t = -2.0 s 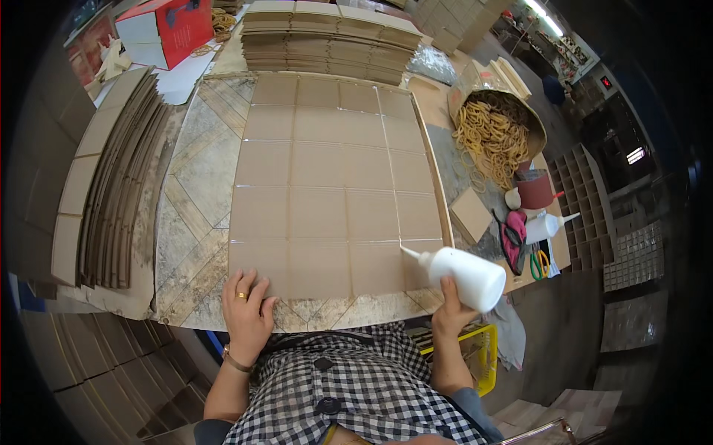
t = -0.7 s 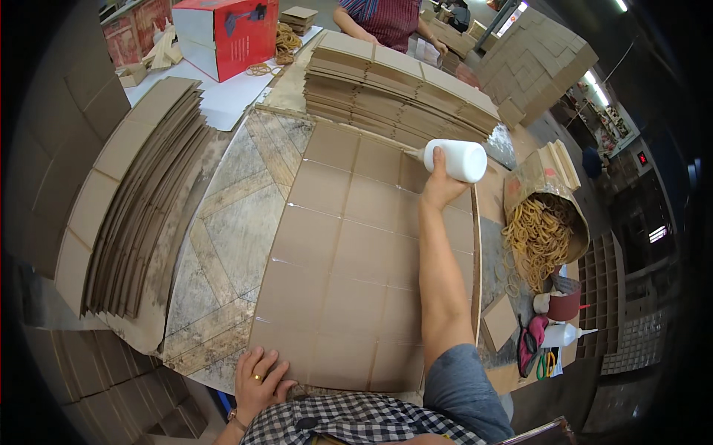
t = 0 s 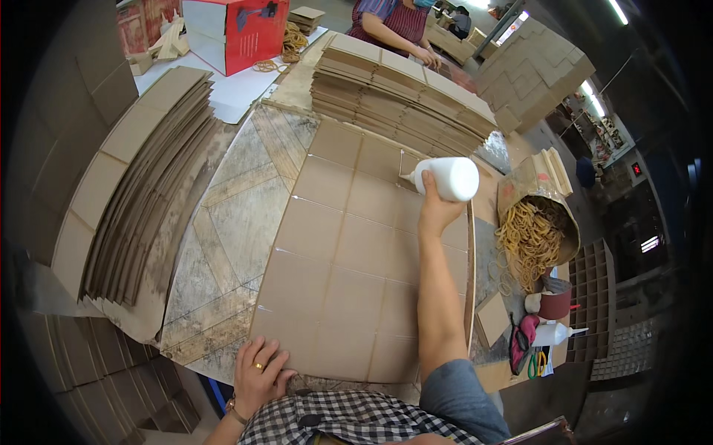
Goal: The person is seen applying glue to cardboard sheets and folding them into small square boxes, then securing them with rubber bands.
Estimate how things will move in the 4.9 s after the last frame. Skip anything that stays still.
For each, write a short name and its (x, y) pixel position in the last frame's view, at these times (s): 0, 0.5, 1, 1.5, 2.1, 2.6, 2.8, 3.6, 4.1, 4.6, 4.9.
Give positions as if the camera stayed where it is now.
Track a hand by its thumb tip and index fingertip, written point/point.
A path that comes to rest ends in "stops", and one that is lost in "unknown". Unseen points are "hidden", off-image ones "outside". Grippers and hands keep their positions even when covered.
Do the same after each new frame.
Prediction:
large white glue bottle: (446, 178) (446, 291) (432, 402) (476, 366) (451, 301) (445, 361) (479, 362) (420, 138) (411, 129) (405, 153) (407, 195)
right hand: (428, 173)/(461, 174) (424, 292)/(451, 281) (405, 407)/(433, 393) (463, 372)/(487, 355) (433, 299)/(460, 289) (427, 366)/(456, 348) (466, 365)/(491, 346) (403, 127)/(437, 137) (393, 119)/(431, 126) (384, 147)/(428, 149) (382, 190)/(421, 186)

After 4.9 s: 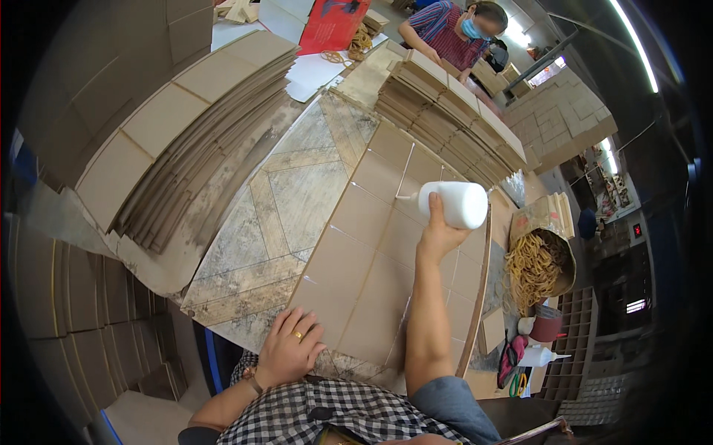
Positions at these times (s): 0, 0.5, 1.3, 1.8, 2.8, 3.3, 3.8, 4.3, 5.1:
large white glue bottle: (452, 204) (440, 275) (413, 374) (487, 357) (517, 226) (516, 216) (518, 239) (513, 272) (496, 348)
left hand: (322, 346)/(320, 329) (322, 345)/(320, 327) (324, 342)/(321, 325) (319, 341)/(318, 324) (306, 349)/(299, 330) (307, 351)/(300, 332) (307, 346)/(303, 328) (309, 340)/(306, 324) (304, 331)/(307, 315)
right hand: (435, 194)/(463, 198) (417, 274)/(442, 266) (382, 383)/(412, 362) (500, 365)/(497, 349) (513, 214)/(528, 233) (509, 206)/(529, 227) (510, 230)/(530, 246) (506, 262)/(527, 276) (487, 343)/(507, 345)

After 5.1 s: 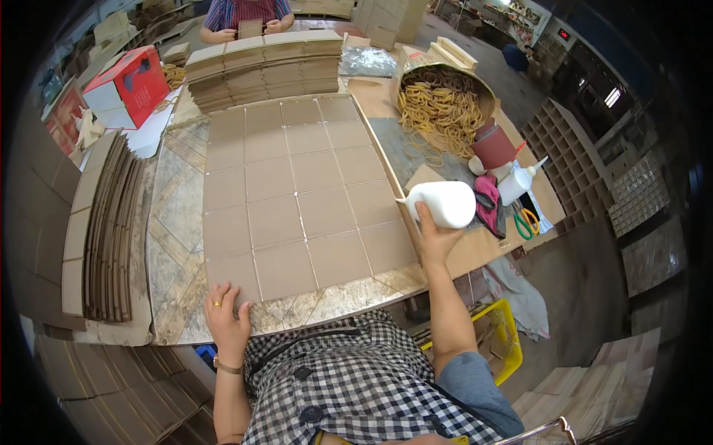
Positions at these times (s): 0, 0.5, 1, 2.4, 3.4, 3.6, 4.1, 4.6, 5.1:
large white glue bottle: (440, 204) (465, 263) (523, 282) (527, 223) stops
scored cardboard box strip: (309, 266) (309, 266) (309, 266) (309, 266) (309, 265) (307, 290) (305, 308) stops
small cardboard square: (424, 177) (424, 177) (424, 177) (424, 177) (387, 183) (375, 197) (258, 296) (260, 301) (263, 287)
left hand: (245, 305)/(235, 291) (244, 304)/(234, 290) (240, 304)/(232, 289) (236, 310)/(235, 291) (222, 303)/(214, 308) (232, 338)/(222, 335) (238, 337)/(238, 326) (244, 338)/(241, 328) (287, 334)/(239, 302)
right hand: (419, 205)/(449, 194) (442, 266)/(466, 253) (528, 287)/(529, 273) (502, 209)/(493, 202) (417, 181)/(410, 172) (390, 195)/(385, 192) (285, 295)/(270, 291) (292, 309)/(272, 303) (286, 285)/(269, 280)

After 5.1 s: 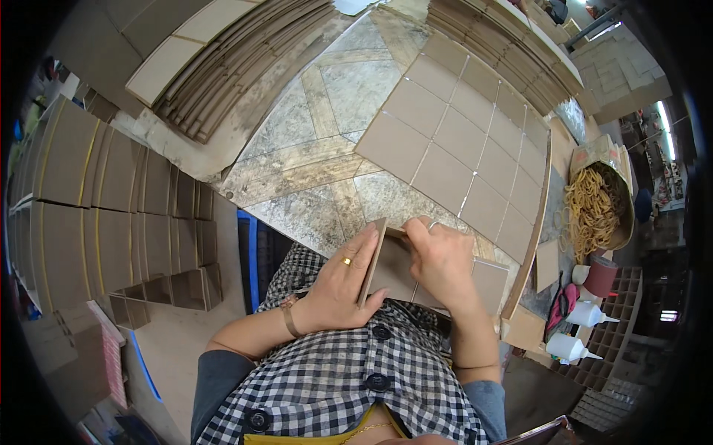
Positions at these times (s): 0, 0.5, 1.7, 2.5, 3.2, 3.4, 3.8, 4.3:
scored cardboard box strip: (399, 276) (406, 272) (462, 282) (453, 277) (459, 276) (465, 276) (477, 278) (479, 275)
small cardboard square: (403, 235) (421, 237) (463, 248) (465, 248) hidden hidden hidden hidden
yellow rubber band: hidden hidden hidden hidden hidden (549, 224) (492, 237) (463, 244)
left hand: (383, 293)/(374, 232) (376, 284)/(400, 220) (422, 284)/(453, 231) (422, 304)/(442, 227) (391, 266)/(430, 254) (397, 263)/(431, 252) (445, 269)/(444, 247) (423, 216)/(421, 219)
right hand: (419, 248)/(412, 233) (438, 253)/(463, 220) (475, 311)/(496, 296) (469, 307)/(491, 279) (564, 233)/(564, 236) (556, 223)/(558, 227) (515, 225)/(521, 215) (505, 250)/(513, 239)

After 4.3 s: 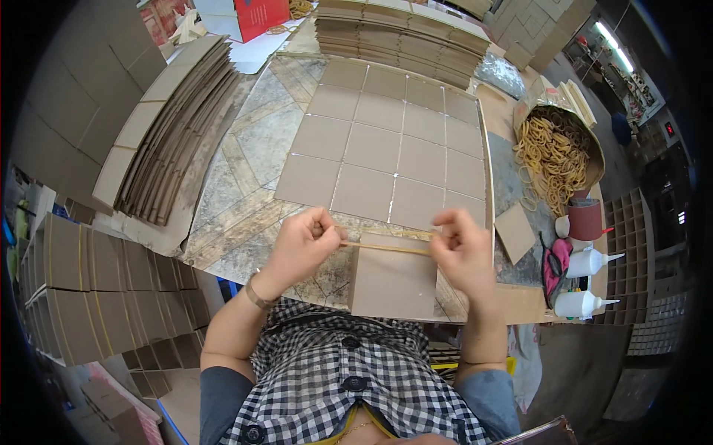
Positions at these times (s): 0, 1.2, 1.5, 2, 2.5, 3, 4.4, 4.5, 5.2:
scored cardboard box strip: (393, 278) (393, 278) (388, 287) (388, 241) (379, 258) (376, 266) (376, 266) (377, 264) (273, 293)
small cardboard square: hidden (384, 270) (381, 258) (377, 240) (376, 260) (373, 272) (373, 272) (373, 270) (277, 291)
yellow rubber band: (388, 248) (389, 230) (387, 252) hidden hidden hidden hidden hidden hidden
yellow rubber band: hidden hidden hidden hidden (516, 176) (394, 246) (380, 228) (382, 226) hidden
left hand: (339, 235)/(340, 238) (340, 228)/(350, 217) (340, 254)/(348, 239) (336, 253)/(336, 243) (330, 284)/(330, 234) (366, 260)/(364, 202) (340, 254)/(349, 214) (353, 261)/(349, 211) (334, 332)/(325, 300)
right hand: (439, 239)/(442, 226) (430, 240)/(420, 233) (426, 273)/(427, 259) (413, 252)/(399, 265) (514, 175)/(522, 176) (417, 220)/(423, 214) (436, 258)/(422, 226) (430, 269)/(424, 225) (331, 275)/(336, 260)

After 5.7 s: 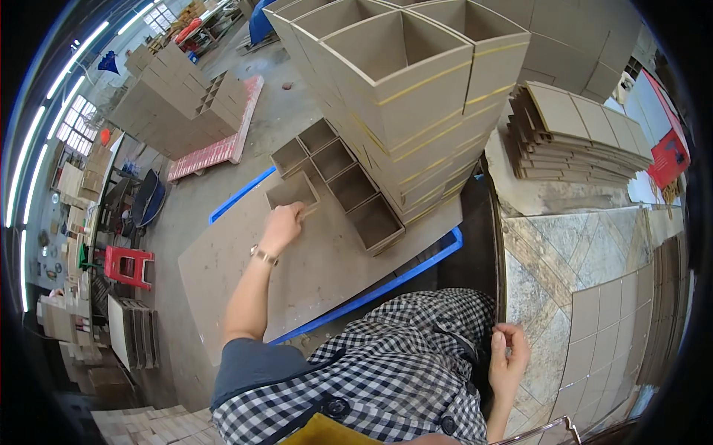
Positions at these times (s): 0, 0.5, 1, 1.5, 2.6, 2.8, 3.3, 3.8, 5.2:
scored cardboard box strip: (292, 195) (307, 185) hidden hidden hidden hidden (372, 207) (372, 207) hidden
scored cardboard box strip: (579, 362) (579, 362) (579, 362) (579, 362) (558, 369) (517, 367) (495, 361) (502, 364) (511, 413)
small cardboard square: hidden hidden hidden outside (535, 435) (567, 416) (548, 344) (553, 337) (566, 401)
left hand: (301, 220)/(305, 212) (312, 198)/(313, 191) (312, 193)/(313, 184) (530, 298)/(547, 300) (570, 286)/(570, 287) (512, 283)/(514, 285) (489, 289)/(494, 293) (500, 335)/(522, 310) (524, 395)/(572, 383)
right hand: (499, 333)/(499, 332) (519, 359)/(514, 361) (518, 365)/(517, 364) outside outside/(522, 442) (539, 439)/(551, 426) (527, 369)/(537, 357) (537, 366)/(545, 357) (502, 439)/(509, 438)

